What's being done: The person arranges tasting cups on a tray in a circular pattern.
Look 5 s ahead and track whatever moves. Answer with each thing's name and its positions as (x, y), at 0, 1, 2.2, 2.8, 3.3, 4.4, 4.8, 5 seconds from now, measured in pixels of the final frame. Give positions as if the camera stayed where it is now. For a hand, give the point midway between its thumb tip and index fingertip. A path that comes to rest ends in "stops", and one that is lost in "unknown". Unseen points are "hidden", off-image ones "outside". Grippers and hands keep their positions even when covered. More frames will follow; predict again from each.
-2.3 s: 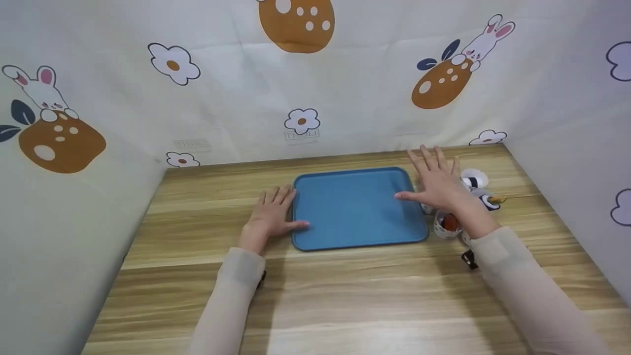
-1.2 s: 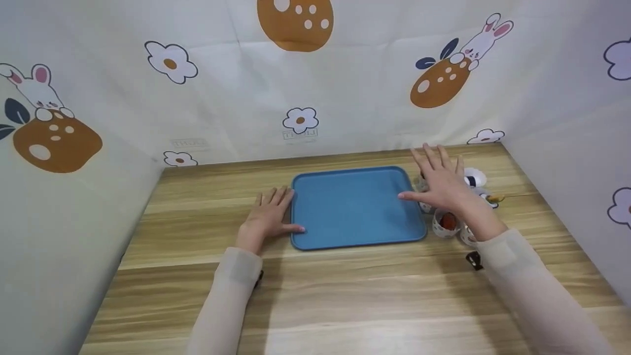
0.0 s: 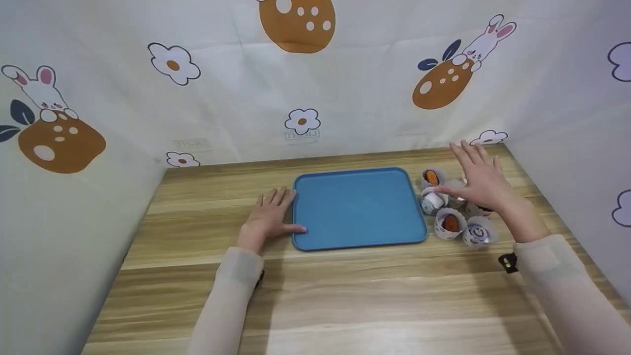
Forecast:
paper cup with shrimp hand roll sushi: (480, 208) (480, 208) (480, 208) (480, 208) (483, 204) (486, 201) (486, 195) (484, 191)
right hand: (439, 169) (478, 178) (491, 200) (486, 205) (482, 207) (489, 202) (490, 195) (489, 191)

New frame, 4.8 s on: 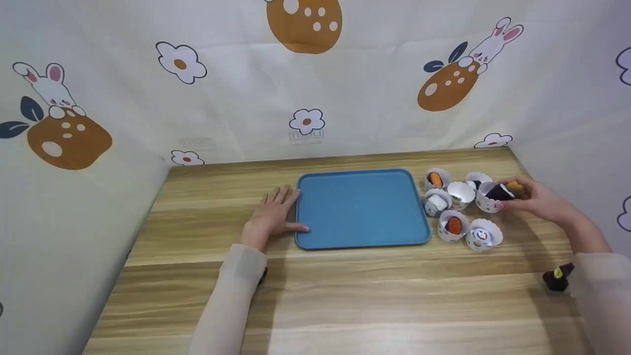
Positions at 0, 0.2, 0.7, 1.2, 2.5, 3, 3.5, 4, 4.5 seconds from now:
paper cup with shrimp hand roll sushi: (491, 197) (489, 193) (483, 183) (468, 174) (407, 169) (387, 171) (375, 172) (367, 171) (363, 172)
right hand: (494, 198) (494, 194) (486, 182) (469, 175) (406, 171) (386, 173) (374, 173) (366, 173) (363, 173)

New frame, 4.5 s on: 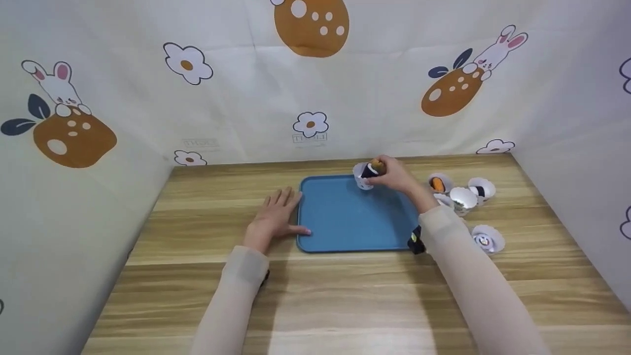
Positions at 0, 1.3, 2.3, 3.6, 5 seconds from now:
right hand: (365, 176) (363, 179) (376, 168) (402, 155) (448, 169)

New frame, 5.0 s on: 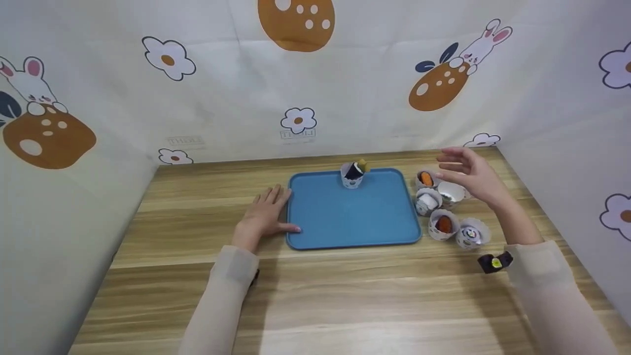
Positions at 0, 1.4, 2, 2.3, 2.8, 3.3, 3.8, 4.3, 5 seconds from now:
right hand: (436, 164) (468, 204) (469, 218) (470, 224) (467, 230) (465, 233) (466, 235) (467, 236) (471, 231)

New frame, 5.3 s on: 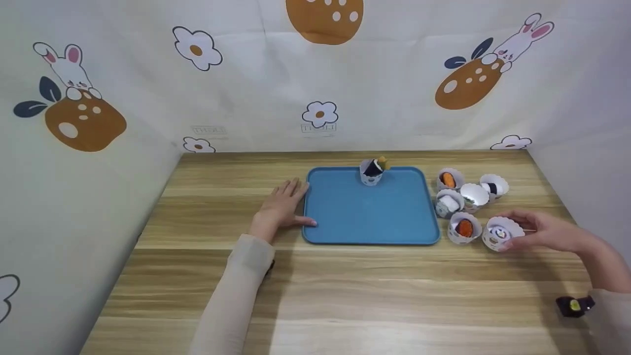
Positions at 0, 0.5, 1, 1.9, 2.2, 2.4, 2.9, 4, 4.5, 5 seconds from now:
paper cup with white cartoon-face treat: (502, 234) (504, 225) (496, 213) (467, 198) (457, 195) (451, 194) (439, 191) (420, 185) (410, 184) (402, 184)
right hand: (495, 234) (496, 226) (490, 214) (461, 197) (451, 195) (444, 193) (431, 191) (413, 184) (404, 182) (397, 182)

